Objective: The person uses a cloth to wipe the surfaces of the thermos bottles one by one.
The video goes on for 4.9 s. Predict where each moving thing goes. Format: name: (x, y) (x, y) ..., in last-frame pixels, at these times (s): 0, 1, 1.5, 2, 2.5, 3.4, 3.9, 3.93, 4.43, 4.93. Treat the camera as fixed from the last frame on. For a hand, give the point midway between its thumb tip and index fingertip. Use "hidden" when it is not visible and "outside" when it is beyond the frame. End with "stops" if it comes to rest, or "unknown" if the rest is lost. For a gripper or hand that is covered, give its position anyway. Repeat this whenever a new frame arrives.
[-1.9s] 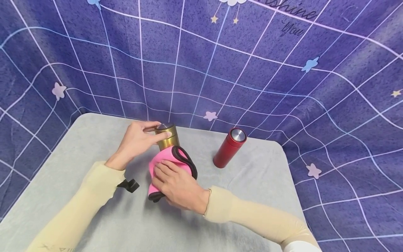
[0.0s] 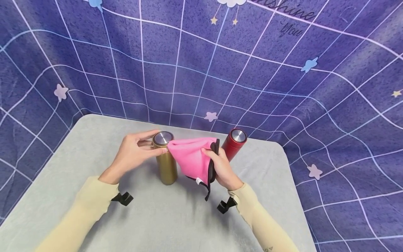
gold thermos bottle: (166, 160) (171, 164) (170, 164) (171, 164) (172, 166) (175, 172) (174, 185) (174, 185) (176, 190) (178, 189)
pink cloth with black trim: (194, 159) (187, 142) (183, 139) (181, 141) (182, 141) (174, 143) (177, 144) (177, 144) (172, 145) (170, 146)
left hand: (159, 140) (166, 157) (166, 163) (166, 164) (167, 165) (171, 167) (168, 169) (167, 168) (163, 166) (165, 166)
right hand: (196, 151) (187, 138) (182, 138) (180, 140) (179, 139) (170, 144) (162, 159) (161, 160) (162, 167) (169, 163)

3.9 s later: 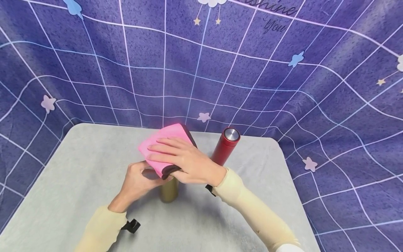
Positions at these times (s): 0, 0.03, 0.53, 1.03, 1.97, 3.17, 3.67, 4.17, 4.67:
gold thermos bottle: (168, 189) (168, 189) (170, 193) (172, 192) (168, 177) (154, 159) stops
pink cloth with black trim: (167, 147) (167, 147) (162, 149) (160, 150) (171, 145) (189, 173) (190, 171) (183, 183) (178, 185)
left hand: (161, 172) (161, 172) (156, 171) (157, 170) (160, 173) (145, 158) (142, 155) (144, 160) (145, 163)
right hand: (153, 164) (152, 165) (153, 172) (160, 167) (165, 144) (186, 168) (186, 163) stops

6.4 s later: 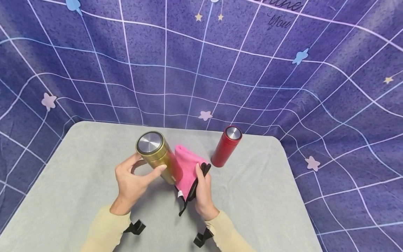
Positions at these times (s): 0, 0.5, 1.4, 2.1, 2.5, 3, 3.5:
gold thermos bottle: (161, 158) (161, 151) (164, 143) stops
pink cloth with black trim: (190, 172) (198, 181) (219, 190) (249, 187) (262, 170) (266, 141) (249, 153)
left hand: (154, 159) (156, 148) (159, 139) stops
right hand: (189, 164) (205, 167) (226, 177) (259, 179) (269, 162) (263, 139) (237, 158)

